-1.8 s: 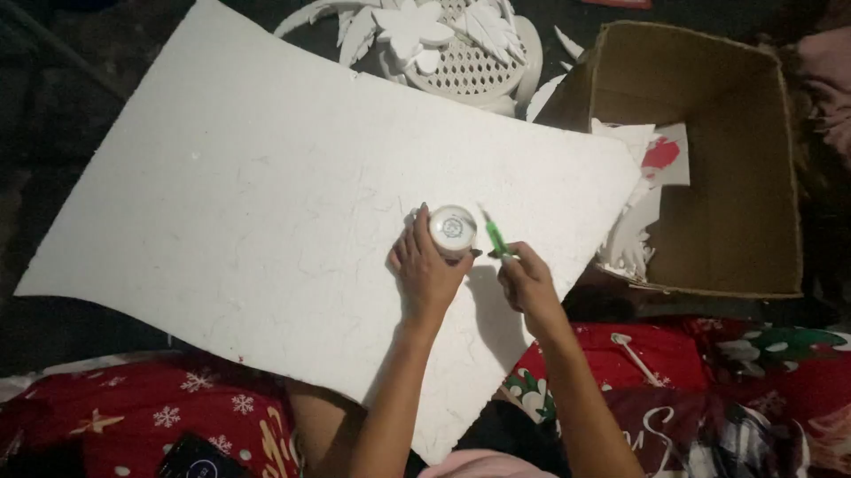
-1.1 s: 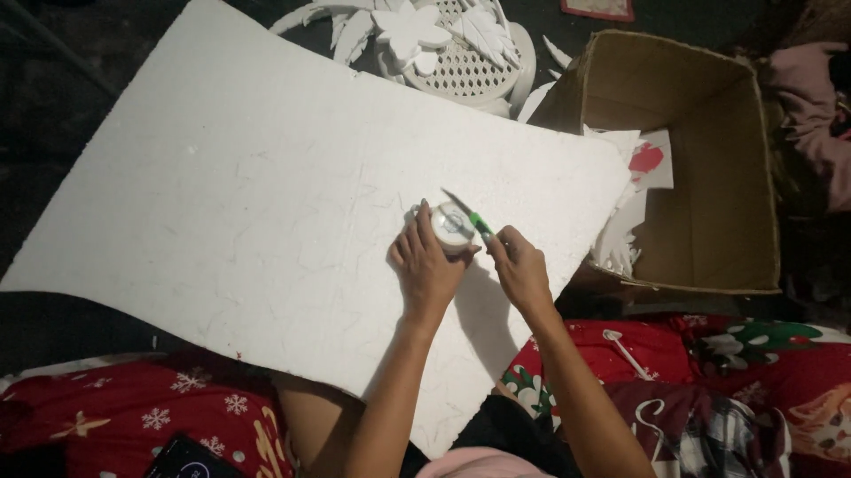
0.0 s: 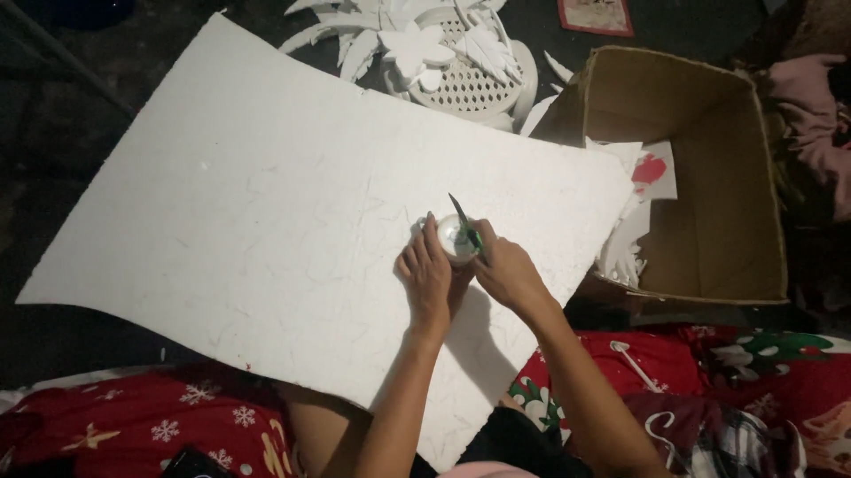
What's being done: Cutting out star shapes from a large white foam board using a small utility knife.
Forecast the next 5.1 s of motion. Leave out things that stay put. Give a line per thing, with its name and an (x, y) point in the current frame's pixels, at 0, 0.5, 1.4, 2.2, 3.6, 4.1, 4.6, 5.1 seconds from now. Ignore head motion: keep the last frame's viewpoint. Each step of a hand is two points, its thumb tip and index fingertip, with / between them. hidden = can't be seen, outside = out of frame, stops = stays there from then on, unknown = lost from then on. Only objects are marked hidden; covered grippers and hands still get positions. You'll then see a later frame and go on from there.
green utility knife: (471, 234) (465, 237) (463, 235) (479, 228) (457, 223) (472, 206) (469, 232) (453, 225)
left hand: (439, 240)/(428, 217) (435, 238)/(429, 215) (477, 251)/(435, 215) (487, 256)/(432, 218) (469, 265)/(430, 215) (475, 252)/(429, 215) (457, 256)/(427, 215) (462, 259)/(431, 217)
right hand: (469, 260)/(465, 232) (474, 264)/(466, 233) (481, 270)/(469, 247) (492, 265)/(472, 225) (470, 258)/(451, 223) (484, 237)/(468, 204) (484, 254)/(472, 225) (475, 254)/(449, 224)

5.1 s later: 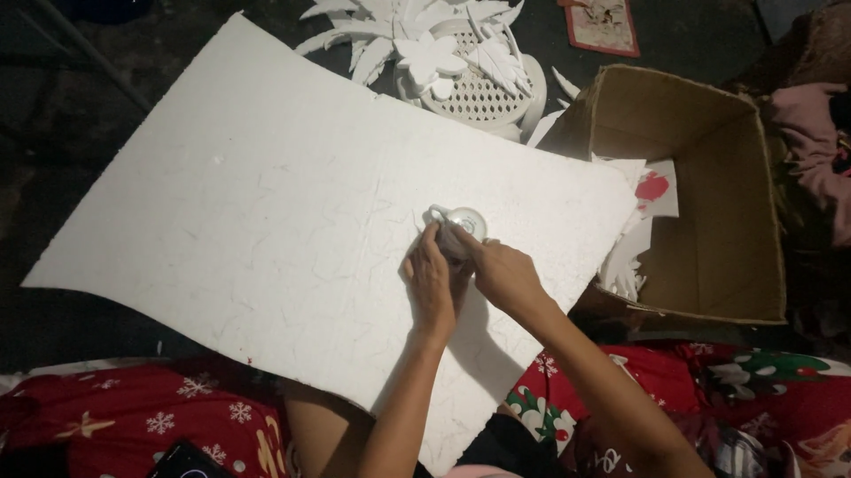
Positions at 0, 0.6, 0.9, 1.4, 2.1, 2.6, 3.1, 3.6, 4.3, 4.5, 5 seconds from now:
white ceramic cup: (463, 234) (458, 234) (460, 236) (457, 236) (456, 238) (456, 236) (458, 235) (458, 234) (463, 237) (470, 245) (468, 250)
green utility knife: (457, 231) (450, 229) (453, 228) (454, 222) (455, 227) (464, 220) (454, 224) (465, 230) (481, 221) (491, 229) (514, 243)
left hand: (465, 265)/(436, 222) (448, 252)/(434, 225) (451, 244)/(438, 222) (476, 262)/(432, 227) (482, 273)/(436, 227) (466, 250)/(434, 226) (478, 257)/(436, 227) (478, 259)/(434, 225) (441, 255)/(435, 227) (452, 266)/(443, 212) (472, 279)/(438, 243)
right hand: (479, 261)/(454, 231) (473, 262)/(452, 229) (471, 261)/(452, 230) (476, 249)/(458, 220) (475, 250)/(460, 230) (475, 235)/(461, 215) (464, 246)/(450, 224) (481, 249)/(464, 229) (487, 240)/(473, 222) (500, 246)/(489, 226) (520, 261)/(514, 234)

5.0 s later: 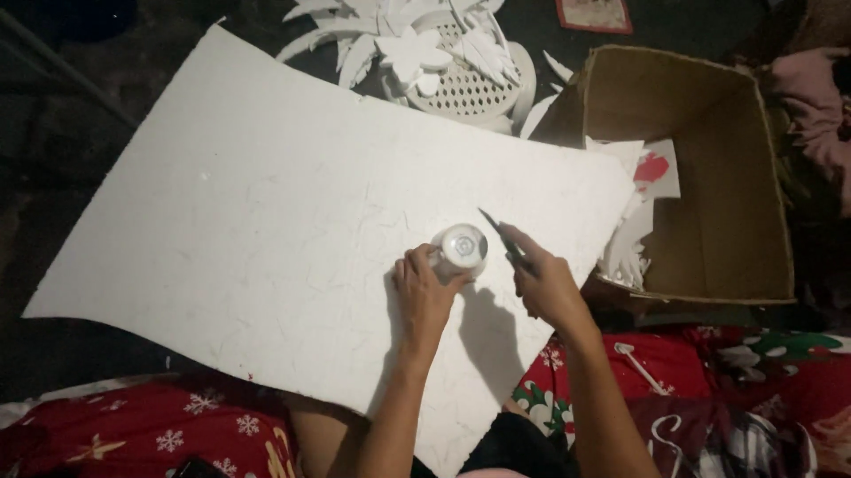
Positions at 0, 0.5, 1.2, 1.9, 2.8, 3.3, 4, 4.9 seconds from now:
green utility knife: (507, 242) (461, 243) (457, 256) (464, 258) (465, 256) (458, 245) (458, 248) (471, 246)
left hand: (467, 280)/(431, 246) (449, 283)/(422, 240) (465, 284)/(421, 249) (465, 280)/(419, 248) (463, 282)/(423, 249) (447, 285)/(424, 252) (453, 284)/(422, 252) (445, 281)/(425, 249)
right hand: (513, 261)/(506, 232) (473, 266)/(456, 235) (480, 280)/(459, 255) (481, 284)/(465, 257) (486, 280)/(467, 253) (473, 262)/(455, 238) (469, 273)/(451, 247) (481, 259)/(466, 237)

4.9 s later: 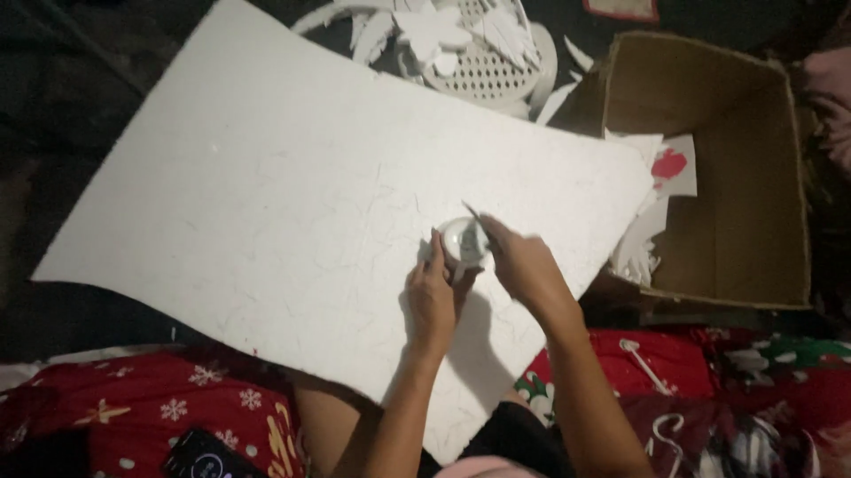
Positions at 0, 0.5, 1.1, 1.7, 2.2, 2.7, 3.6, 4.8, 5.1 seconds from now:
green utility knife: (484, 230) (475, 219) (480, 240) (469, 227) (464, 249) (472, 243) (471, 237) (482, 229) (491, 226)
left hand: (455, 264)/(436, 230) (458, 269)/(433, 236) (467, 267)/(429, 230) (464, 264)/(433, 229) (444, 268)/(431, 236) (451, 262)/(440, 236) (446, 264)/(438, 239) (456, 288)/(437, 236) (471, 279)/(437, 233)
right hand: (493, 244)/(479, 221) (491, 242)/(475, 220) (490, 261)/(474, 231) (481, 247)/(465, 224) (478, 276)/(457, 250) (492, 272)/(472, 244) (489, 266)/(468, 236) (500, 258)/(482, 224) (500, 254)/(487, 222)

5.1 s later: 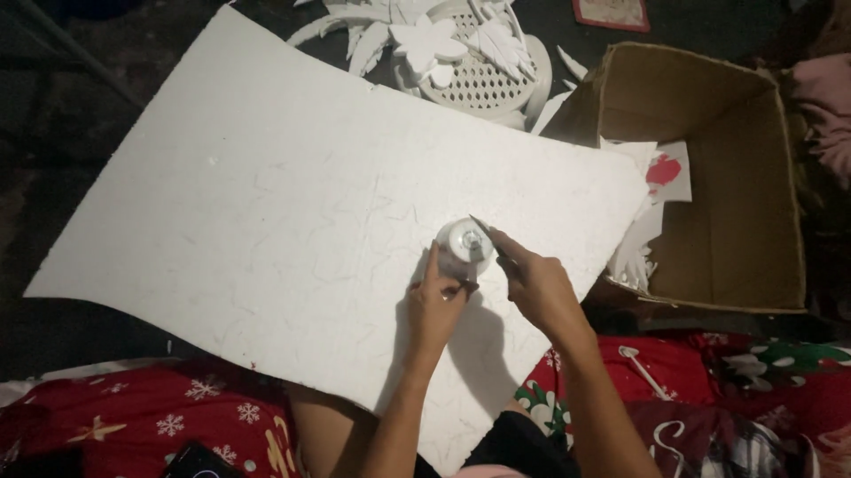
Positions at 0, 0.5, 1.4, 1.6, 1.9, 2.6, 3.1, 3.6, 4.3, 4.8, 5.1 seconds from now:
white ceramic cup: (465, 248) (467, 248) (463, 249) (463, 251) (467, 252) (466, 243) (481, 195) (507, 72) (495, 64) hidden hidden
green utility knife: (489, 235) (485, 226) (487, 225) (486, 236) (499, 254) (473, 216) (517, 171) (546, 182) (546, 180) (594, 284) (580, 334)
large white foam board: (340, 224) (340, 224) (340, 224) (340, 224) (340, 224) (340, 224) (340, 224) (340, 224) (340, 224) (366, 234) (350, 246)
left hand: (470, 288)/(435, 243) (459, 293)/(436, 247) (456, 289)/(438, 243) (448, 275)/(431, 239) (448, 269)/(450, 247) (464, 289)/(440, 252) (492, 242)/(442, 178) (520, 105)/(501, 42) (478, 210)/(467, 182) (491, 297)/(492, 267) (492, 298)/(492, 268)
right hand: (498, 264)/(485, 231) (495, 250)/(485, 223) (492, 246)/(480, 207) (495, 255)/(480, 244) (494, 259)/(485, 291) (449, 259)/(481, 215) (498, 194)/(488, 205) (536, 184)/(515, 186) (531, 186)/(531, 189) (594, 304)/(582, 296) (588, 351)/(580, 366)

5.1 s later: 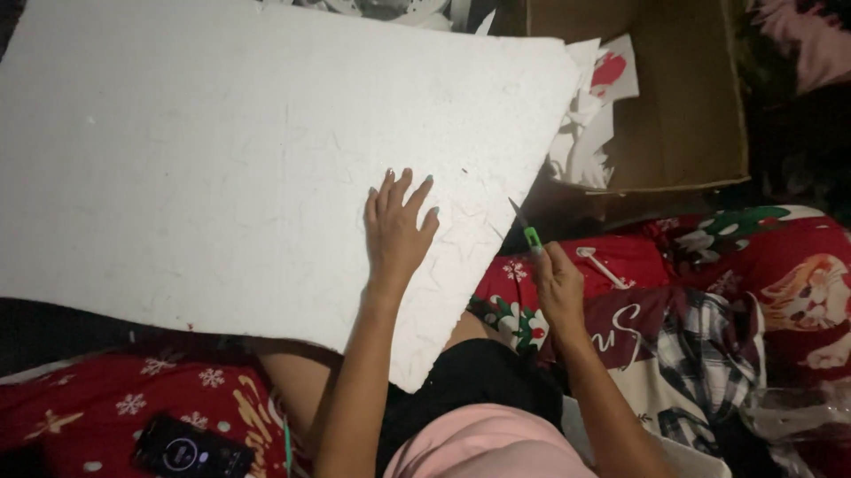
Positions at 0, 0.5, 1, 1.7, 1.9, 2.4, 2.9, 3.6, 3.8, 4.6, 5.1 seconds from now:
green utility knife: (531, 235) (509, 232) (510, 229) (511, 238) (516, 246) (519, 255) (519, 256) (519, 269) (468, 267) (458, 262) (466, 273)
left hand: (434, 213)/(429, 182) (447, 200)/(434, 172) (450, 199)/(436, 172) (451, 199)/(437, 173) (451, 200)/(435, 172) (450, 199)/(435, 172) (449, 199)/(435, 172) (436, 192)/(437, 174) stops
right hand: (539, 250)/(534, 267) (528, 276)/(520, 240) (528, 263)/(513, 231) (533, 281)/(516, 250) (538, 287)/(521, 253) (547, 296)/(529, 261) (540, 292)/(523, 262) (545, 311)/(527, 277) (499, 300)/(480, 269) (495, 302)/(464, 258) (506, 319)/(474, 272)

